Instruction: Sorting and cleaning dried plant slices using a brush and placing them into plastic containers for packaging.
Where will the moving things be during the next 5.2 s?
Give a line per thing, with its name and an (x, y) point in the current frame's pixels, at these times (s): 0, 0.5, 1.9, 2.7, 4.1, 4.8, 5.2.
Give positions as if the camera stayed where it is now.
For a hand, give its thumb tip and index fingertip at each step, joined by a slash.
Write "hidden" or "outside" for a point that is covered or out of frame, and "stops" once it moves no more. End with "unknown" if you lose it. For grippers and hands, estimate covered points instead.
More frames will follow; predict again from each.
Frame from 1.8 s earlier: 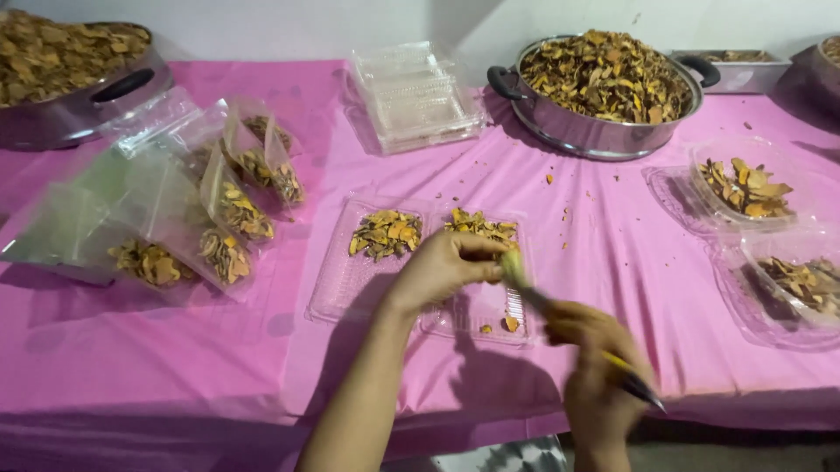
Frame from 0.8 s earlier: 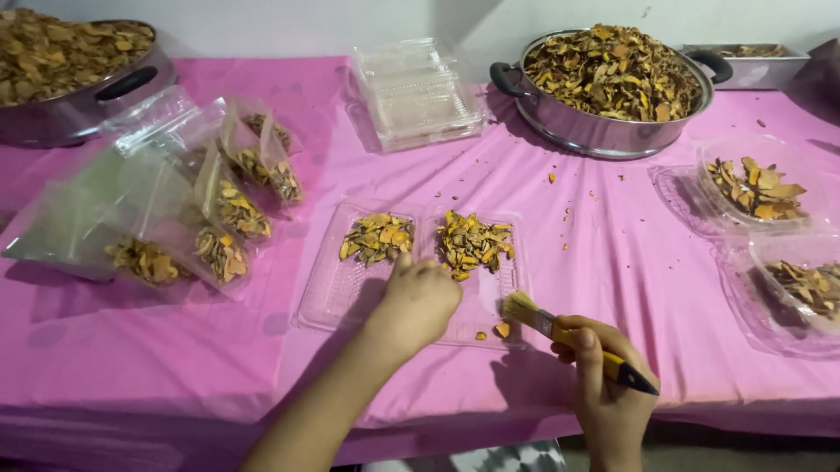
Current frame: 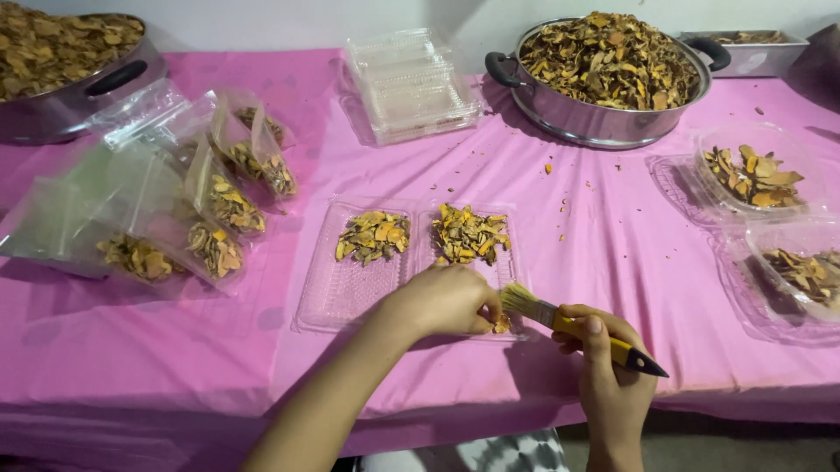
yellow-handled paintbrush: (581, 330) (592, 334) (622, 325) (567, 334) (591, 298) (599, 321) (585, 329)
dried orange plant slice: (500, 323) (511, 320) (529, 327) (489, 252) hidden hidden hidden
left hand: (482, 329)/(494, 323) (504, 328)/(510, 319) (531, 334)/(540, 317) (488, 256)/(500, 247) (374, 309)/(362, 285) (362, 308)/(352, 293) (290, 304)/(277, 286)
right hand: (591, 317)/(571, 310) (606, 321)/(577, 314) (667, 323)/(635, 327) (584, 321)/(557, 321) (566, 331)/(568, 293) (598, 350)/(604, 314) (623, 341)/(621, 317)

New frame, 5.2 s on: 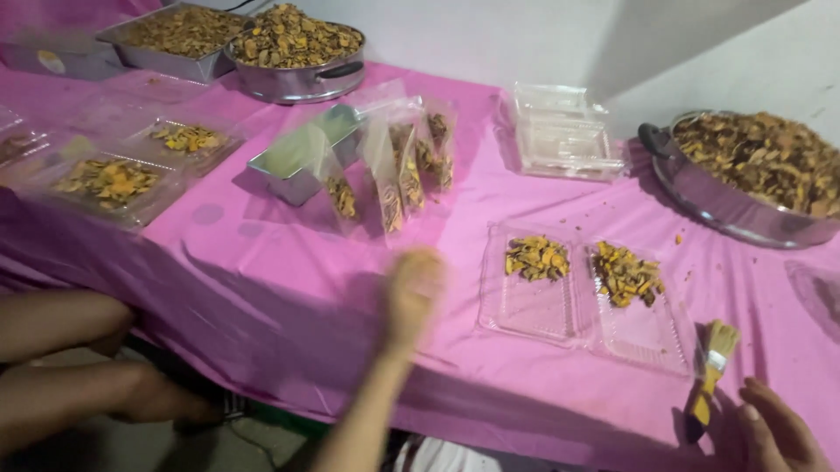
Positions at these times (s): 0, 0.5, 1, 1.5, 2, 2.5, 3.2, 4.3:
clear zip bag: hidden hidden (254, 102) (587, 317) (565, 339) (573, 384) (611, 430) (507, 238)
left hand: (433, 274)/(431, 256) (276, 159)/(274, 165) (198, 105)/(205, 110) (496, 294)/(502, 288) (596, 404)/(552, 283) (582, 433)/(577, 328) outside/(629, 373) (523, 270)/(508, 216)

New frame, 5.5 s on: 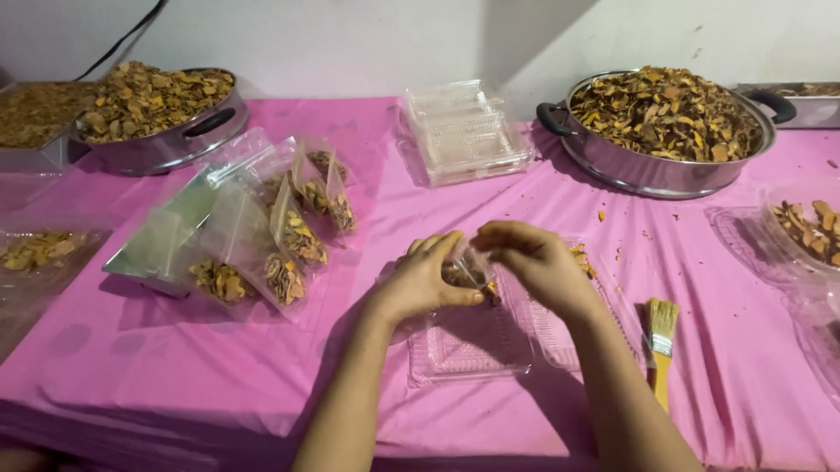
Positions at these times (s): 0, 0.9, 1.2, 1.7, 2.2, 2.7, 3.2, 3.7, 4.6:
clear zip bag: (453, 273) (408, 267) (435, 270) (442, 262) (406, 270) (423, 287) (420, 295) (441, 272) (430, 280)
open clear clamshell container: (522, 312) (522, 312) (522, 312) (522, 312) (522, 312) (522, 312) (520, 296) (503, 301) (503, 301)
small pile of dried yellow slices: (472, 278) hidden hidden (465, 273) (410, 251) (422, 288) (416, 296) (436, 271) (426, 280)
left hand: (486, 311)/(456, 241) (437, 271)/(409, 214) (461, 293)/(430, 228) (475, 290)/(442, 230) (415, 219)/(436, 206) (443, 259)/(446, 262) (440, 271)/(444, 274) (467, 295)/(444, 226) (459, 250)/(455, 251)
right hand: (494, 257)/(475, 232) (462, 275)/(458, 268) (477, 249)/(464, 229) (475, 246)/(456, 213) (491, 198)/(475, 178) (483, 286)/(480, 279) (493, 289)/(491, 285) (497, 243)/(486, 225) (474, 278)/(476, 268)

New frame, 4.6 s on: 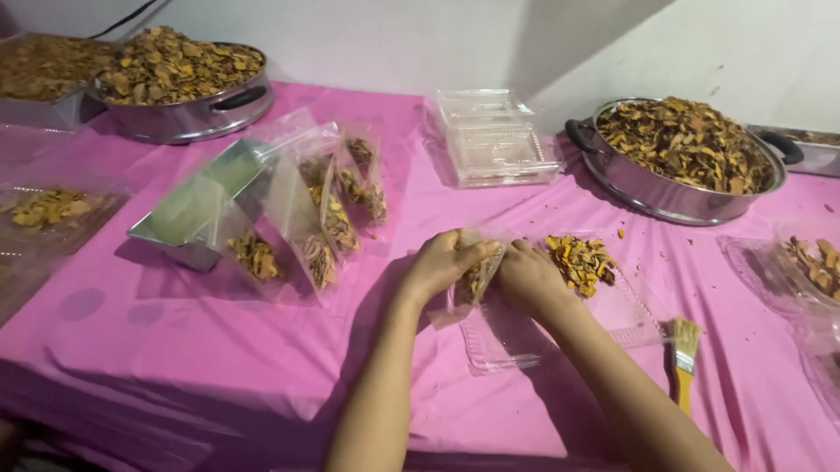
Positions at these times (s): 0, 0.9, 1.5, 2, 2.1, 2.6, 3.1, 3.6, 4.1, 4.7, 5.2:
clear zip bag: (470, 278) (459, 276) (456, 279) (455, 275) (455, 275) (456, 279) (461, 256) (483, 258) (453, 251) (468, 273) (469, 276)
small pile of dried yellow slices: (475, 277) (459, 279) (459, 281) (458, 277) (458, 277) (458, 279) (461, 250) (482, 251) (455, 251) (468, 271) (471, 276)
left hand: (507, 251)/(493, 252) (493, 254)/(468, 261) (493, 255)/(467, 264) (490, 252)/(468, 263) (489, 251)/(467, 261) (487, 252)/(463, 263) (495, 257)/(462, 209) (510, 280)/(480, 210) (481, 227)/(447, 195) (498, 261)/(476, 232) (497, 260)/(476, 240)
right hand: (499, 281)/(500, 272) (511, 282)/(512, 276) (520, 307)/(512, 298) (515, 295)/(516, 280) (516, 296)/(517, 283) (491, 308)/(482, 300) (500, 302)/(499, 296) (521, 219)/(505, 205) (455, 299)/(456, 288) (533, 214)/(521, 200) (512, 287)/(507, 285)

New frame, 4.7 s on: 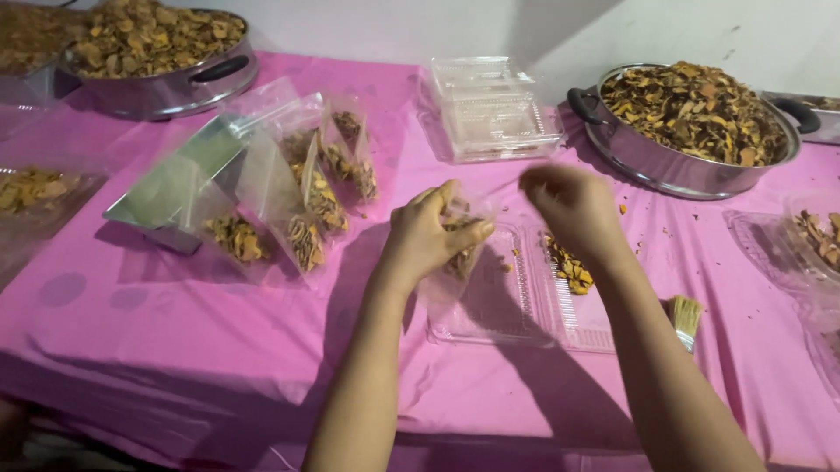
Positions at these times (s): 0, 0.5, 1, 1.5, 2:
clear zip bag: (459, 252) (461, 255) (457, 258) (473, 256) (480, 241)
small pile of dried yellow slices: (459, 249) (462, 255) (462, 256) (473, 246) (483, 236)
left hand: (491, 239)/(468, 208) (490, 238)/(469, 217) (494, 251)/(468, 194) (520, 254)/(483, 166) (499, 250)/(470, 161)
right hand: (528, 189)/(516, 174) (508, 265)/(503, 263) (519, 198)/(511, 183) (493, 228)/(498, 221) (536, 255)/(540, 253)

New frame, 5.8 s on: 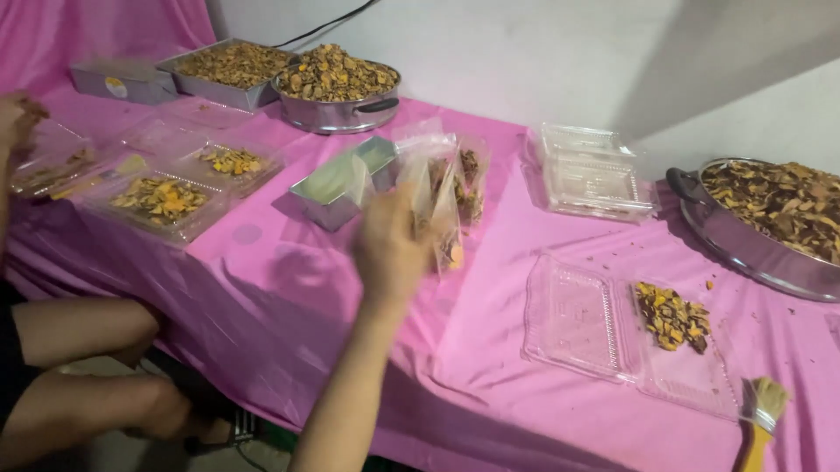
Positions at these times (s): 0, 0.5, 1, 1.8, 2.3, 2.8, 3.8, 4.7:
clear zip bag: hidden hidden (348, 75) (642, 434) (639, 437) outside (554, 289) (577, 294)
small pile of dried yellow slices: (672, 316) (672, 316) (672, 316) (672, 316) (672, 316) (672, 316) (616, 327) (655, 337)
left hand: (429, 214)/(413, 192) (301, 175)/(307, 182) (288, 96)/(293, 95) outside/(660, 357) outside/(644, 367) outside/(630, 439) (605, 331)/(604, 259) (639, 359)/(632, 281)

